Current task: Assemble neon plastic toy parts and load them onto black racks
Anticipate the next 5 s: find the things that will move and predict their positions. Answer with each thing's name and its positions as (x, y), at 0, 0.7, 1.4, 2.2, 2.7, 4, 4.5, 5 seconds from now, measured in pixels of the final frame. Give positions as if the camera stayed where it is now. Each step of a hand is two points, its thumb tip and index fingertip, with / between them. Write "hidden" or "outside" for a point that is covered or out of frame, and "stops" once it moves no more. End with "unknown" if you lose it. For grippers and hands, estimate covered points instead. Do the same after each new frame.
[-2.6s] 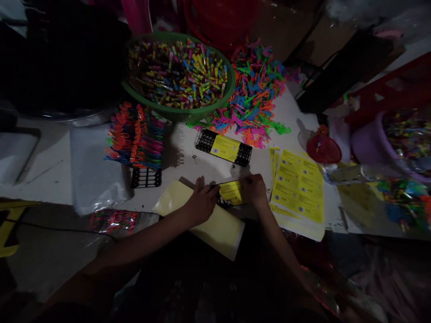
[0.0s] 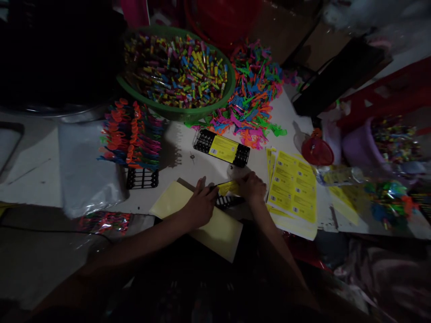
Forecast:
yellow label backing sheet: (200, 221) (200, 221) (200, 221) (200, 221) (200, 221) (231, 187) (228, 183) (215, 194)
black rack with yellow label: (229, 191) (238, 198) (236, 149) stops
left hand: (213, 206)/(216, 200) (211, 206)/(211, 203) (213, 190)/(211, 191) (85, 23)/(65, 7) unknown
right hand: (241, 179)/(247, 178) (235, 222)/(220, 211) (229, 161)/(226, 150) (240, 171)/(239, 162) (222, 203)/(225, 193) (249, 210)/(256, 187) (264, 216)/(267, 192) (249, 212)/(252, 192)

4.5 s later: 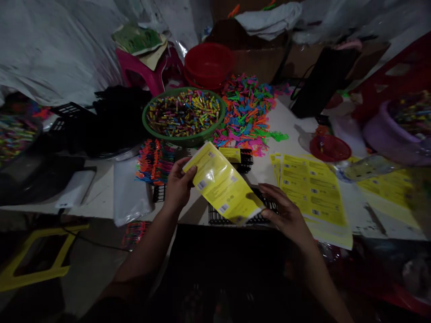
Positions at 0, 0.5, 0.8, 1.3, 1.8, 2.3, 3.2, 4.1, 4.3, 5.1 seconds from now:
yellow label backing sheet: (222, 184) (215, 195) (209, 188) (212, 211) (226, 216) (218, 209) (216, 224) (187, 181) stops
black plastic rack: (256, 199) (256, 199) (256, 199) (256, 199) (256, 199) (256, 199) (256, 199) (255, 197) (254, 206) (254, 211)
left hand: (197, 167)/(191, 161) (186, 170)/(179, 172) (178, 168)/(171, 171) (181, 173)/(175, 181) (202, 177)/(192, 184) (199, 180)/(189, 188) (186, 182)/(180, 188) (237, 208)/(238, 182) (244, 223)/(242, 193) (241, 228)/(246, 204)
right hand: (258, 210)/(258, 188) (243, 207)/(244, 189) (239, 211)/(238, 198) (245, 231)/(235, 218) (242, 228)/(233, 209) (240, 217)/(237, 210) (327, 203)/(348, 194) unknown

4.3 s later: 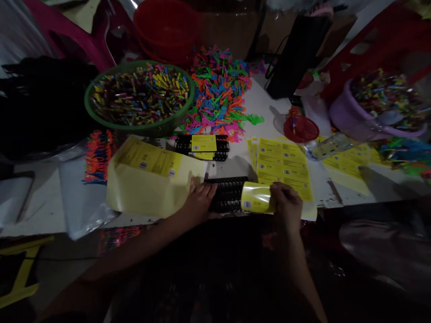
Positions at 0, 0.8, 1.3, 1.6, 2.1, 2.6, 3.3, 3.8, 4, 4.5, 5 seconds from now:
yellow label backing sheet: (155, 178) (155, 178) (155, 178) (155, 178) (155, 178) (155, 178) (155, 178) (166, 186) (175, 187) (180, 190) (158, 201)
black plastic rack: (229, 196) (231, 201) (232, 201) (232, 201) (231, 200) (232, 200) (234, 200) (221, 141) (215, 143) stops
left hand: (221, 213)/(218, 183) (219, 218)/(223, 193) unknown
right hand: (273, 186)/(274, 186) (242, 188)/(243, 188) (242, 187)/(244, 187) (242, 187)/(243, 187) (244, 186)/(244, 183) (244, 186)/(244, 184) (229, 219)/(219, 213) (222, 156)/(212, 152) (199, 157)/(196, 156) (196, 174)/(201, 167) (203, 184)/(202, 147)

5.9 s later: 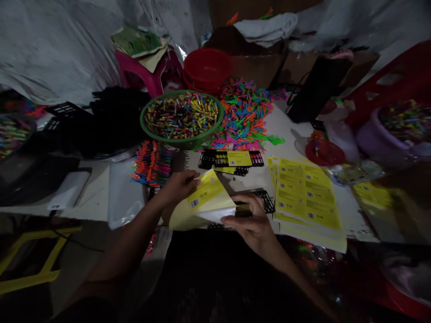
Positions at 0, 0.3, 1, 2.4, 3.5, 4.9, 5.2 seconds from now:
yellow label backing sheet: (202, 202) (177, 241) (200, 257) (202, 255) (202, 254) (199, 227) (202, 232)
black plastic rack: (256, 199) (256, 199) (237, 202) (242, 206) (243, 207) (245, 157) (245, 157)
left hand: (199, 182)/(198, 185) (191, 201)/(190, 204) (223, 226)/(228, 223) (226, 217)/(226, 217) (226, 217)/(226, 216) (211, 187)/(217, 182) (218, 194)/(224, 193)
right hand: (232, 224)/(225, 226) (303, 208)/(300, 204) (250, 190)/(251, 190) (253, 193)/(252, 194) (252, 193)/(251, 196) (221, 191)/(220, 179) (229, 195)/(228, 193)

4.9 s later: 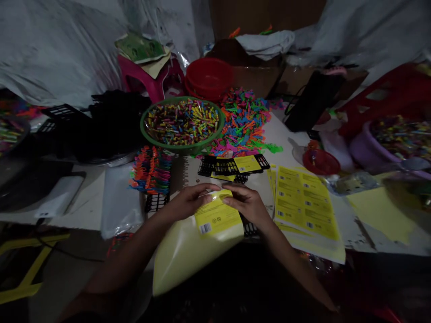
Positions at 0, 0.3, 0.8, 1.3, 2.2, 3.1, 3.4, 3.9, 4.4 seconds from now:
yellow label backing sheet: (199, 238) (204, 244) (200, 248) (195, 251) hidden (186, 268) (187, 267) (185, 270) (185, 270)
black plastic rack: (251, 228) hidden hidden hidden hidden (235, 226) stops
left hand: (214, 197)/(219, 191) (221, 205)/(226, 203) (222, 202)/(217, 212) (217, 208)/(214, 217) unknown
right hand: (223, 201)/(222, 188) (232, 205)/(230, 204) (231, 210)/(226, 195) (227, 212)/(222, 205) (258, 215)/(266, 215) (240, 212)/(246, 212) (242, 210)/(245, 212) (246, 208)/(246, 213) (245, 208)/(246, 213)

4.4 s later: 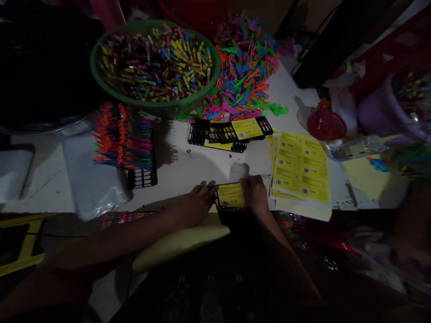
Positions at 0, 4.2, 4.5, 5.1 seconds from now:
yellow label backing sheet: (182, 242) hidden (311, 209) hidden
black rack with yellow label: (213, 132) (213, 132) (213, 132) (225, 132)
black rack with yellow label: (218, 145) (218, 145) (218, 145) (227, 140)
black plastic rack: (231, 196) (229, 151) (229, 151) (233, 152)

